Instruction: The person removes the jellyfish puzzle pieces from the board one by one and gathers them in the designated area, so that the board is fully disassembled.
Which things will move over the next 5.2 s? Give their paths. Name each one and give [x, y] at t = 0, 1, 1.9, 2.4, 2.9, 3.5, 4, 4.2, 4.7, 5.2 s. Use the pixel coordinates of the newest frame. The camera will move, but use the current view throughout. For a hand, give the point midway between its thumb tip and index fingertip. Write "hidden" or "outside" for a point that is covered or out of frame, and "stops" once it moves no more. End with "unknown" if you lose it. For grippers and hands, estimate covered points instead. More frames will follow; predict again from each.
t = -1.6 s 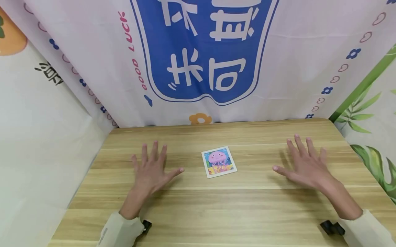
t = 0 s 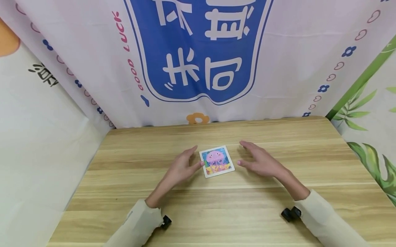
blue and pink corner puzzle piece: [207, 155] [207, 155] [207, 155] [207, 155] [207, 155] [207, 155] [207, 155] [207, 155] [207, 155] [211, 143]
left hand: [195, 154] [205, 154] [207, 152] [205, 155] [207, 164] [207, 168] [207, 167] stops
right hand: [234, 151] [228, 156] [229, 156] [228, 151] [218, 149] [210, 149] [209, 151] stops

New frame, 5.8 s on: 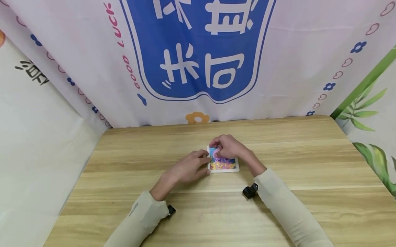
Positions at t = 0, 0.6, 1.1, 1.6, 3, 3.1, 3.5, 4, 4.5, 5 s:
blue and pink corner puzzle piece: [213, 151] [212, 150] [213, 150] [214, 150] [239, 147] [240, 147] [244, 145] stops
right hand: [207, 152] [208, 150] [207, 147] [209, 147] [233, 144] [234, 143] [238, 141] stops

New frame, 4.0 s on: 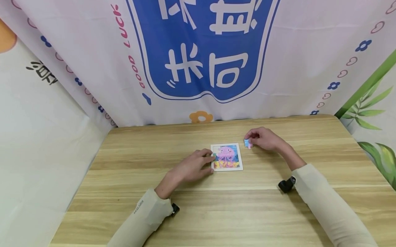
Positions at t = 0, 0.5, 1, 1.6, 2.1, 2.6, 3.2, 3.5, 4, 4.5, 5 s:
right hand: [241, 140] [242, 140] [242, 141] [236, 140] [225, 143] [221, 148] stops

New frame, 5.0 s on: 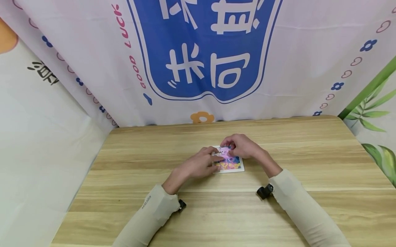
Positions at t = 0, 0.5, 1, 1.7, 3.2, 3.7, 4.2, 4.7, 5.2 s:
pink jellyfish-head puzzle piece: [225, 151] [225, 152] [227, 152] [235, 149] [256, 145] [263, 144] stops
right hand: [220, 151] [220, 150] [221, 149] [229, 146] [250, 141] [256, 140] stops

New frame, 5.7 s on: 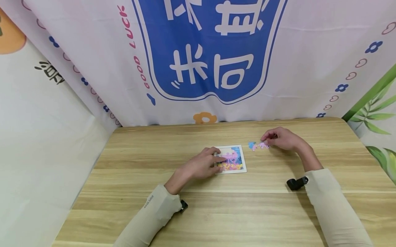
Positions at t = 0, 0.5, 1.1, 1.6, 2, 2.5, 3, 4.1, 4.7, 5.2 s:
left hand: [219, 164] [219, 164] [220, 163] [225, 162] [227, 164] [227, 165] stops
right hand: [258, 142] [254, 139] [240, 143] [232, 149] [230, 150] [230, 151] [230, 153] [231, 151] [229, 153] [228, 153]

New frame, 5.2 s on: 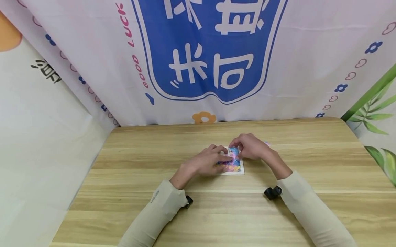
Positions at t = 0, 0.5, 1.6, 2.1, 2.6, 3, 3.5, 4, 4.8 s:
blue corner puzzle piece with pink tab: [233, 152] [233, 152] [248, 148] [258, 146] [266, 145] [273, 145] [278, 145] stops
right hand: [228, 153] [229, 149] [242, 144] [252, 142] [261, 141] [267, 140] [272, 141] [271, 141] [271, 144]

